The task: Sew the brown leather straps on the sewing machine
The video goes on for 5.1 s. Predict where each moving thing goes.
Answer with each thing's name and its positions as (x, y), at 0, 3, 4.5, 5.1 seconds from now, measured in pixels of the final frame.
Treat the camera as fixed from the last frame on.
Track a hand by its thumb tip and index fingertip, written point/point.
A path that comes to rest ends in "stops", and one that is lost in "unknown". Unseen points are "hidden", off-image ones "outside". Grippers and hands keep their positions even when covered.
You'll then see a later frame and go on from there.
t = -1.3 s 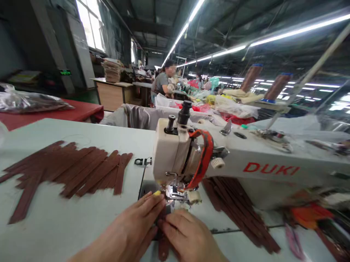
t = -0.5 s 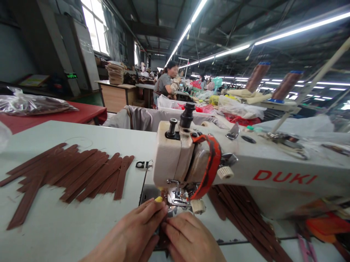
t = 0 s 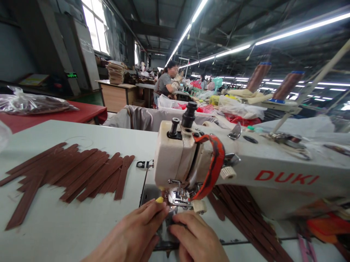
brown leather strap: (165, 207) (168, 234) (164, 202) (144, 184)
left hand: (152, 230)/(174, 211) (146, 243)/(169, 225) (154, 230)/(175, 219) (147, 189)/(160, 193)
right hand: (186, 240)/(168, 233) outside (178, 240)/(172, 244) (214, 199)/(213, 201)

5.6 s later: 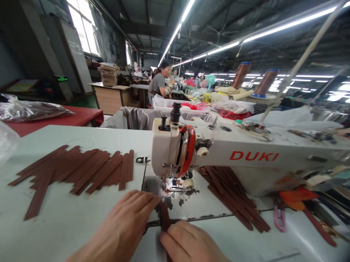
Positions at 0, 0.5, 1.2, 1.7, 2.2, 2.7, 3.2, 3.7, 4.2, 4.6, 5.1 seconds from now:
brown leather strap: (165, 226) (166, 220) (163, 208) (163, 195) (163, 186) (141, 210) (160, 211) (163, 208) (166, 201) (164, 195) (163, 184)
left hand: (141, 213)/(161, 201) (152, 211)/(169, 197) (151, 209)/(171, 192) (151, 207)/(171, 195) (150, 193)/(162, 188) (153, 193)/(156, 183) (164, 196)/(159, 184) (151, 214)/(171, 202) (153, 207)/(173, 197) (150, 207)/(167, 191) (152, 207)/(170, 192)
right hand: (175, 242)/(167, 247) (168, 216)/(158, 211) (168, 211)/(160, 208) (173, 208)/(163, 206) (172, 213)/(162, 213) (165, 237)/(160, 232) (151, 242)/(156, 239) (163, 223)/(162, 230) (160, 223)/(160, 225) (210, 171)/(206, 168) (213, 168)/(209, 165)

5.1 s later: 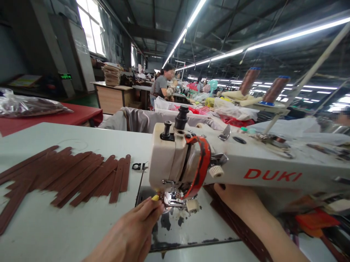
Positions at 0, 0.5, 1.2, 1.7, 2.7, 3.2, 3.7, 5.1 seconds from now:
brown leather strap: (161, 200) (148, 188) (132, 175) stops
brown leather strap: (221, 204) outside (161, 242) (160, 225) (142, 211) (134, 205) (161, 230) (161, 201)
left hand: (146, 228)/(168, 209) (149, 192)/(156, 196) (144, 236)/(170, 215) (145, 232)/(168, 216) (157, 185)/(160, 190) (135, 208)/(141, 203) (143, 219)/(152, 201) (147, 232)/(167, 212)
right hand: (218, 180)/(213, 176) outside (157, 248)/(153, 234) (164, 238)/(155, 232) (173, 240)/(161, 234) unknown

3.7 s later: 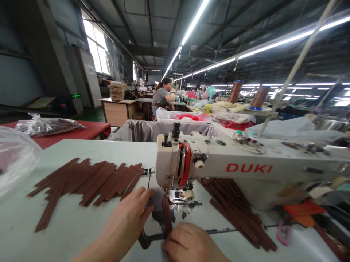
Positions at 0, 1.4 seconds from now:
brown leather strap: (167, 218) (166, 198)
left hand: (152, 214)/(159, 199) (156, 223)/(172, 206)
right hand: (170, 249)/(165, 248) (235, 213)/(231, 207)

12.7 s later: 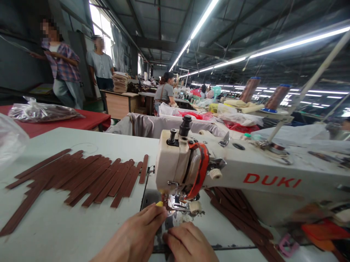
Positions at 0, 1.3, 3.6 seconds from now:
brown leather strap: (165, 202) (146, 163) (146, 163)
left hand: (150, 232)/(174, 218) (141, 248)/(180, 227) unknown
right hand: (172, 240)/(164, 238) (162, 249)/(163, 260) unknown

